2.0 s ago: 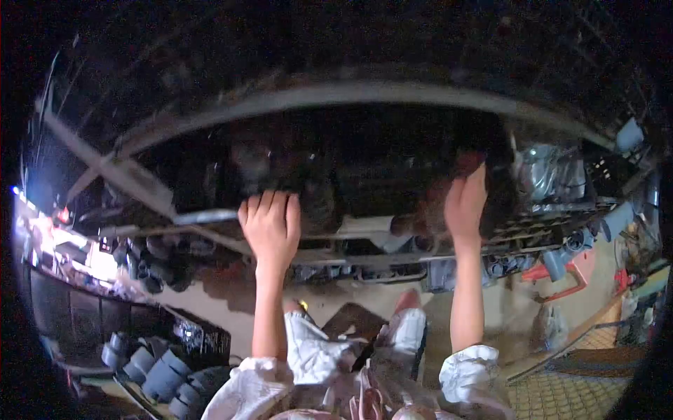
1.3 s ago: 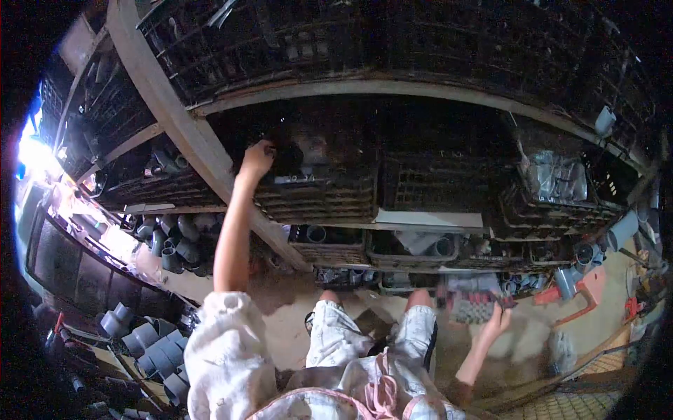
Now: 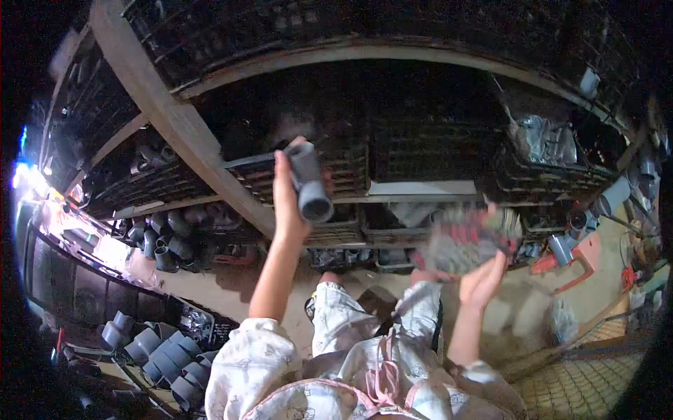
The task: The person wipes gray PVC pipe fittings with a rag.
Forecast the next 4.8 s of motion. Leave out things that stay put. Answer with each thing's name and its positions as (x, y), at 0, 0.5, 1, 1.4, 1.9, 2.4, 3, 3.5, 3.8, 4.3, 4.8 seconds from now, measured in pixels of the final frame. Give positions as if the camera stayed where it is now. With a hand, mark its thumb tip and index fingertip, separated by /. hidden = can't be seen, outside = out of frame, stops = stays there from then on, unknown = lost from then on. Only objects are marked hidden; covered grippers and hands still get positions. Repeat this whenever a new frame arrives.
red and olive patterned rag: (468, 241) (398, 245) (393, 251) (417, 262) (410, 265) (417, 250) (388, 264) (387, 300) (402, 234) (388, 189) (402, 219)
gray PVC elbow fitting: (308, 181) (379, 236) (410, 251) (397, 262) (399, 247) (389, 265) (363, 241) (376, 230) (368, 231) (367, 152) (369, 144)
left hand: (276, 154)/(304, 144) (378, 234)/(374, 208) (393, 292)/(382, 263) (370, 280)/(376, 267) (386, 275)/(376, 252) (368, 260)/(373, 251) (365, 250)/(372, 240) (380, 244)/(372, 233) (375, 242)/(364, 227) (371, 161)/(374, 173) (367, 148)/(371, 169)
right hand: (504, 246)/(500, 221) (389, 264)/(385, 239) (396, 261)/(412, 226) (412, 261)/(406, 249) (405, 263)/(433, 234) (418, 249)/(420, 222) (380, 264)/(387, 248) (396, 234)/(383, 233) (389, 239)/(387, 229) (381, 178)/(390, 159) (379, 160)/(386, 156)

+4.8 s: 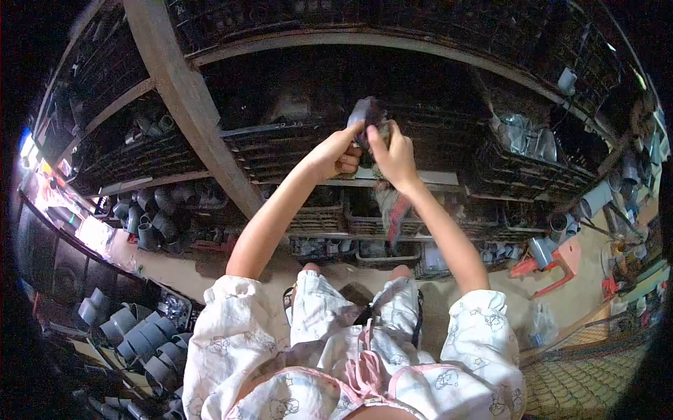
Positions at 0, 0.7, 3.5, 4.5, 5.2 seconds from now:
red and olive patterned rag: (389, 189) (375, 222) hidden (384, 211) (368, 168)
gray PVC elbow fitting: (363, 118) (377, 126) (383, 140) (381, 152) (347, 128)
left hand: (361, 121)/(363, 141) (389, 169)/(357, 88) unknown
right hand: (371, 131)/(377, 131) (394, 131)/(366, 146) (393, 150)/(377, 162) (399, 156)/(378, 168) (362, 153)/(372, 135)

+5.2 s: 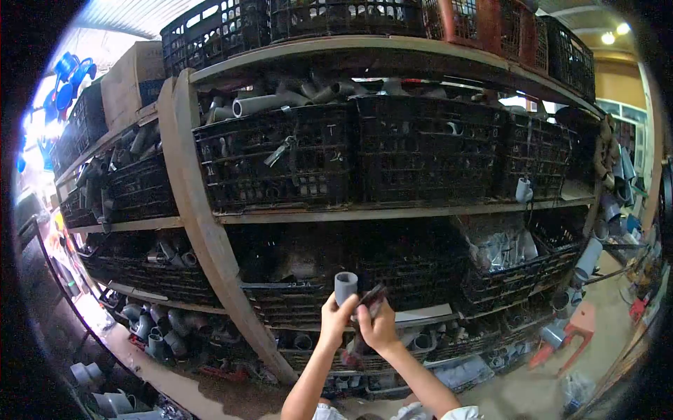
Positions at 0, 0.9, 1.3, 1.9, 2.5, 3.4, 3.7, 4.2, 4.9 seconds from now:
red and olive patterned rag: (364, 320) (388, 306) (388, 299) (359, 326) (350, 330) (369, 345) (381, 324) (383, 329) (388, 334)
gray PVC elbow fitting: (346, 291) (375, 318) (368, 309) (355, 332) (349, 345) (357, 341) (369, 328) (365, 328) (363, 342)
left hand: (351, 295)/(351, 295) (374, 317)/(369, 307) (357, 303)/(356, 296) (339, 299)/(339, 309) (331, 301)/(339, 316) (354, 300)/(352, 303) (363, 335)/(347, 318) (357, 340)/(351, 331) (361, 355)/(350, 344)
right hand: (358, 310)/(365, 295) (394, 307)/(367, 301) (387, 298)/(367, 284) (358, 312)/(352, 299) (361, 322)/(351, 301) (373, 315)/(361, 310) (386, 315)/(370, 316) (383, 328)/(385, 307) (385, 331)/(373, 316)

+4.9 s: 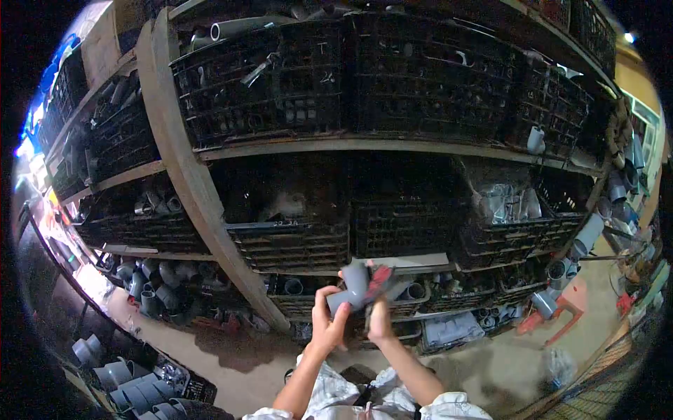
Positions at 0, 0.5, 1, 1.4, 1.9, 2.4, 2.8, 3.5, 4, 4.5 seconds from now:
red and olive patterned rag: (381, 282) (388, 298) (378, 269) (352, 322) (348, 320) (357, 314) (349, 285) (352, 270) (361, 296) (368, 276)
gray PVC elbow fitting: (352, 291) (362, 307) (341, 292) (327, 296) (328, 271) (336, 269) (339, 269) (313, 279) (308, 285) (340, 298)
left hand: (350, 305)/(338, 292) (357, 323)/(343, 305) (341, 305)/(325, 286) (325, 295)/(321, 284) (331, 265)/(322, 255) (330, 259)/(331, 246) (336, 263)/(340, 251) (296, 267)/(324, 257) (289, 275)/(312, 270) (332, 287)/(338, 277)
right hand: (376, 279)/(364, 261) (383, 293)/(366, 278) (378, 271)/(362, 253) (344, 288)/(338, 298) (338, 279)/(331, 275) (357, 278)/(339, 291) (357, 273)/(353, 256) (354, 272)/(353, 260) (372, 291)/(361, 287) (358, 288)/(363, 276)

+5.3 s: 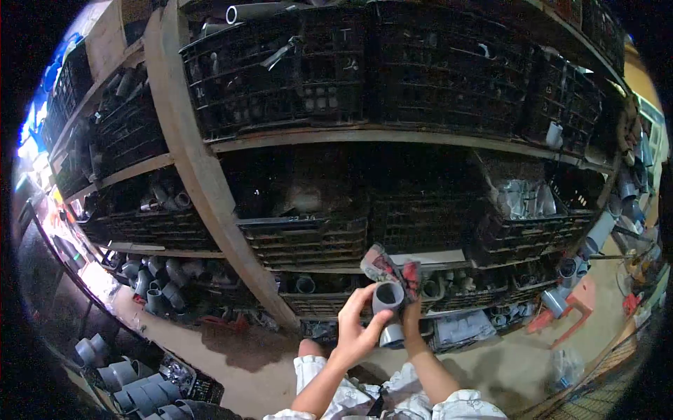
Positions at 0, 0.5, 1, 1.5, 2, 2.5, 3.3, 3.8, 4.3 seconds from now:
red and olive patterned rag: (395, 273) (420, 341) (419, 363) (420, 355) (430, 360) (417, 356) (431, 369) (425, 352) (388, 215)
gray PVC elbow fitting: (388, 311) (266, 191) (269, 205) stops
gray PVC elbow fitting: hidden hidden hidden hidden hidden hidden hidden (332, 191) (356, 240)
left hand: (386, 308)/(375, 286) (268, 185)/(253, 175) (270, 210)/(263, 201) (323, 202)/(317, 191) (341, 212)/(335, 202) (336, 208)/(330, 200) (337, 211)/(323, 201) (321, 193)/(314, 175) (344, 214)/(347, 204)
right hand: (403, 293)/(396, 280) (438, 330)/(423, 328) (433, 338)/(423, 343) (434, 343)/(428, 353) (441, 347)/(435, 355) (431, 347)/(426, 346) (448, 355)/(443, 354) (443, 340)/(436, 335) (379, 239)/(376, 221)

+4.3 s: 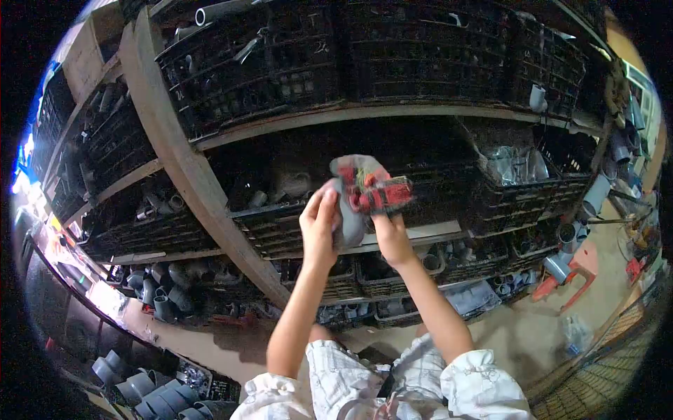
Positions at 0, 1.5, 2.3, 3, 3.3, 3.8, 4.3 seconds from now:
red and olive patterned rag: (372, 189) (405, 235) (408, 229) (418, 241) (420, 236) (423, 245) (397, 252)
gray PVC elbow fitting: (345, 217) (394, 266) (383, 234) (391, 251) (401, 255) (395, 244) (380, 244)
left hand: (330, 192)/(332, 183) (390, 279)/(387, 210) (385, 270)/(367, 207) (387, 282)/(377, 225) (395, 286)/(386, 230) (390, 276)/(383, 218) (384, 276)/(375, 222)
right hand: (366, 213)/(362, 196) (393, 239)/(393, 208) (415, 231)/(394, 225) (403, 247)/(396, 237) (415, 242)/(405, 233) (402, 252)/(395, 244) (390, 260)/(399, 237)

